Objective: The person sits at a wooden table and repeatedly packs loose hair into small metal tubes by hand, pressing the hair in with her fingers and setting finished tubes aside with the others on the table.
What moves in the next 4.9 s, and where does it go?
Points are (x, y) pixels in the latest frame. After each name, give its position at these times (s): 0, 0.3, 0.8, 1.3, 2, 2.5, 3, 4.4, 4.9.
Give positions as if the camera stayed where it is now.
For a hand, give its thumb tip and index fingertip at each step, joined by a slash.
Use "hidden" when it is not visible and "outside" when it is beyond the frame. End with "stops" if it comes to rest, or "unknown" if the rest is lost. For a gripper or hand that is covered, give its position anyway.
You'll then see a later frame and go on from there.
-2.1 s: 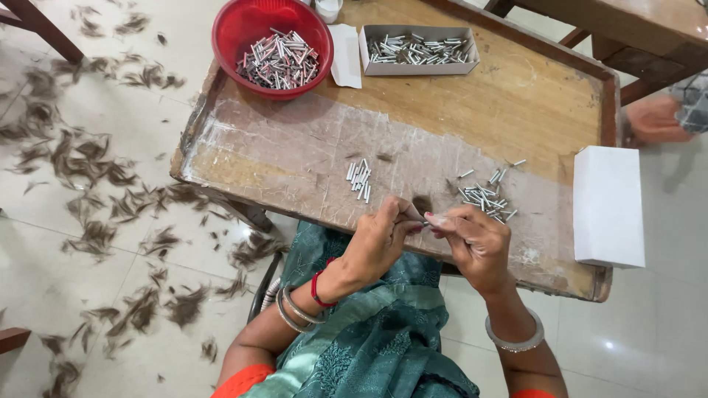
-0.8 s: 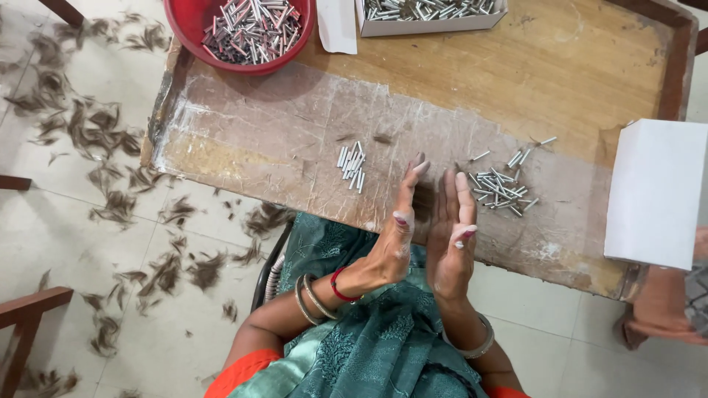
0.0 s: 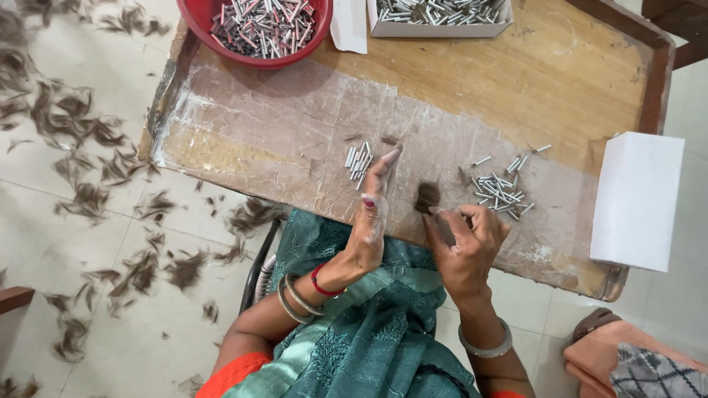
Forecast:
small tuft of brown hair: hidden hidden hidden (436, 210) (445, 237) (442, 217) (482, 199) (504, 218) (493, 220)
left hand: (365, 201)/(393, 149) (367, 201)/(397, 151) (419, 214)/(429, 198) (417, 215)/(422, 200) (429, 241)/(443, 234) (428, 211)/(433, 210) (426, 200)/(428, 202) (333, 137)/(338, 135) (338, 123)/(328, 123)
right hand: (428, 220)/(442, 213) (427, 213)/(435, 206) (427, 210)/(436, 205) (438, 217)/(450, 211) (443, 247)/(440, 238) (444, 222)/(444, 204) (482, 207)/(489, 194) (500, 225)/(506, 223) (498, 229)/(497, 228)

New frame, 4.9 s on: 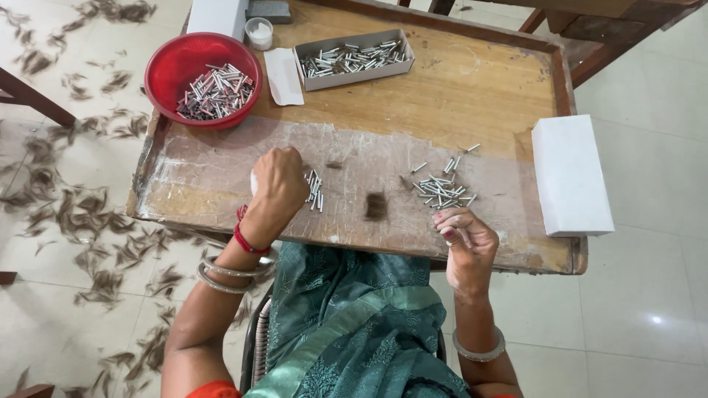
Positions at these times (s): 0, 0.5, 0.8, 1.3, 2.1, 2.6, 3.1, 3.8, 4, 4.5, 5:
small metal tube: hidden (412, 220) (414, 228) (399, 225) (412, 230) (421, 237) (420, 243) (409, 248) (407, 243) (400, 228) (393, 223)
small tuft of brown hair: (436, 222) (416, 227) (406, 229) (402, 226) (414, 230) (422, 237) (422, 243) hidden hidden hidden hidden
left hand: (302, 172)/(294, 174) (402, 241)/(415, 223) (403, 234)/(414, 236) (391, 223)/(396, 228) (407, 229)/(411, 231) (409, 241)/(415, 232) (402, 240)/(413, 237) (392, 243)/(400, 237) (388, 242)/(395, 238) (387, 227)/(389, 224) (385, 226)/(378, 221)
right hand: (441, 229)/(442, 229) (422, 227)/(416, 218) (413, 229)/(406, 228) (409, 230)/(405, 229) (415, 229)/(417, 226) (436, 238)/(437, 238) (435, 242)/(433, 242) (417, 243)/(420, 244) (416, 238)/(414, 239) (405, 231)/(404, 226) (398, 238)/(399, 201)

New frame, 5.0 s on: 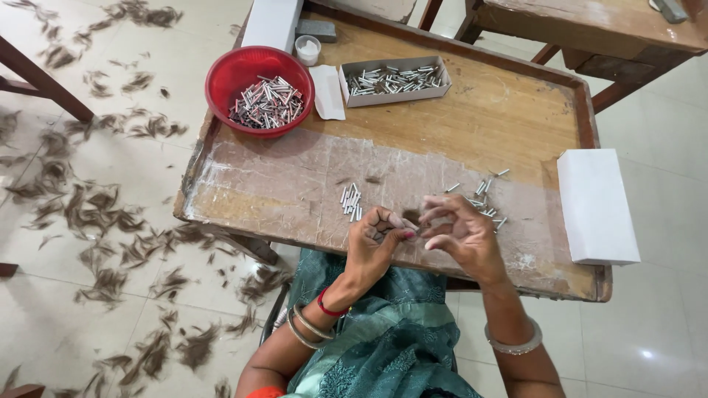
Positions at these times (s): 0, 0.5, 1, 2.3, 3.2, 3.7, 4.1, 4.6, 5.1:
small metal tube: (414, 228) (417, 235) (420, 236) (427, 253) hidden hidden hidden hidden hidden
left hand: (406, 230)/(399, 225) (405, 234)/(399, 231) (408, 236)/(407, 229) (418, 253)/(421, 250) (368, 216)/(381, 185) (341, 213)/(360, 185) (348, 211)/(370, 186) (397, 234)/(402, 217) (399, 237)/(402, 223)
right hand: (424, 239)/(427, 205) (440, 239)/(424, 231) (447, 238)/(430, 232) (440, 253)/(437, 250) (428, 227)/(443, 195) (408, 237)/(414, 229) (407, 232)/(409, 225) (404, 228)/(409, 223) (417, 234)/(425, 227)

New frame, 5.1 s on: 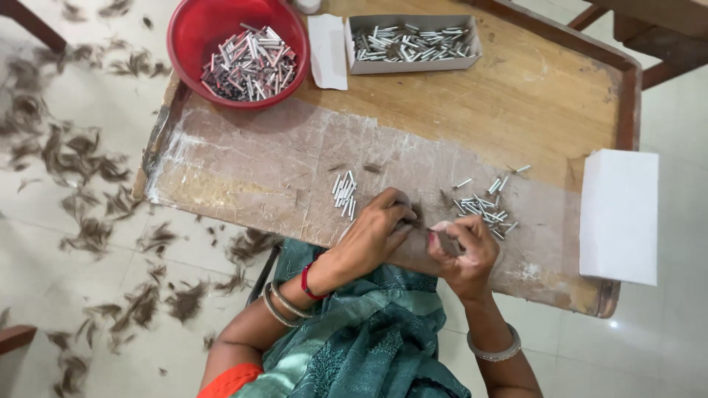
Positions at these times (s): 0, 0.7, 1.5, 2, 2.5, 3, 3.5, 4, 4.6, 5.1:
small metal tube: hidden hidden hidden hidden hidden hidden hidden (480, 283) (444, 279) (436, 266)
small tuft of brown hair: (427, 230) (409, 240) (436, 251) (456, 260) (461, 278) (468, 262) (463, 257) (449, 268) (443, 268) (439, 269)
left hand: (408, 234)/(413, 219) (395, 239)/(402, 235) unknown
right hand: (429, 234)/(440, 227) (437, 268)/(430, 251) (436, 254)/(431, 246) (463, 276)/(481, 262) (471, 272)/(470, 276) (479, 260)/(477, 260) (488, 257)/(482, 252) (478, 265)/(467, 263) (438, 277)/(434, 256) (433, 276)/(448, 265)

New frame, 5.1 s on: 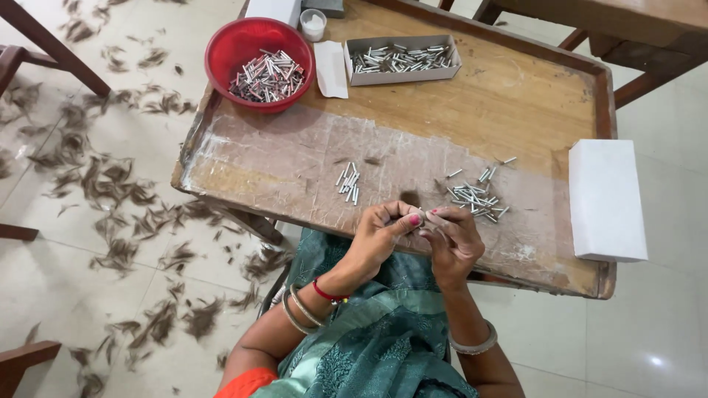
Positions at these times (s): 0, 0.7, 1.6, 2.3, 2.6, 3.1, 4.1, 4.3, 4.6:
small metal tube: (421, 218) (439, 221) (437, 235) (421, 233) (420, 227) (415, 222) (418, 225) stops
small tuft of brown hair: (424, 220) (443, 220) (439, 234) hidden hidden hidden hidden hidden hidden
left hand: (416, 216)/(420, 219) (425, 224)/(430, 218) (416, 234)/(430, 229) (409, 229)/(412, 226) (405, 223)/(409, 221) (407, 218)/(406, 217) (404, 224)/(397, 217) (404, 224)/(399, 218) (408, 226)/(406, 218)
right hand: (420, 228)/(431, 214) (450, 226)/(451, 229) (447, 237)/(446, 235) (429, 230)/(429, 227) (425, 226)/(422, 223) (420, 223)/(416, 214) (440, 228)/(422, 217) (434, 231)/(420, 220) (446, 230)/(428, 225)

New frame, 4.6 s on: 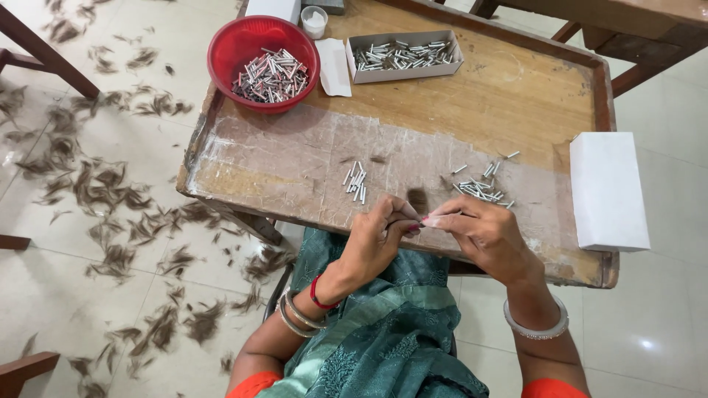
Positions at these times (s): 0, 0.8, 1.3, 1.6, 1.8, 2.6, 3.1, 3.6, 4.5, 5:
small metal tube: (423, 223) (430, 235) (474, 210) hidden hidden hidden hidden hidden hidden hidden
left hand: (409, 221)/(407, 212) (419, 231)/(425, 229) (398, 213)/(402, 198) (386, 191)/(401, 161) (398, 189)/(407, 163) (362, 181)/(381, 157) (405, 209)/(410, 194) (412, 214)/(413, 195) (404, 212)/(409, 210) unknown
right hand: (448, 224)/(430, 219) (447, 235)/(437, 229) (475, 223)/(484, 210) (461, 213)/(442, 178) (457, 205)/(433, 173) (413, 209)/(417, 204) (413, 209)/(417, 202) (433, 214)/(436, 208) (432, 222)/(425, 211) (409, 212)/(402, 209)

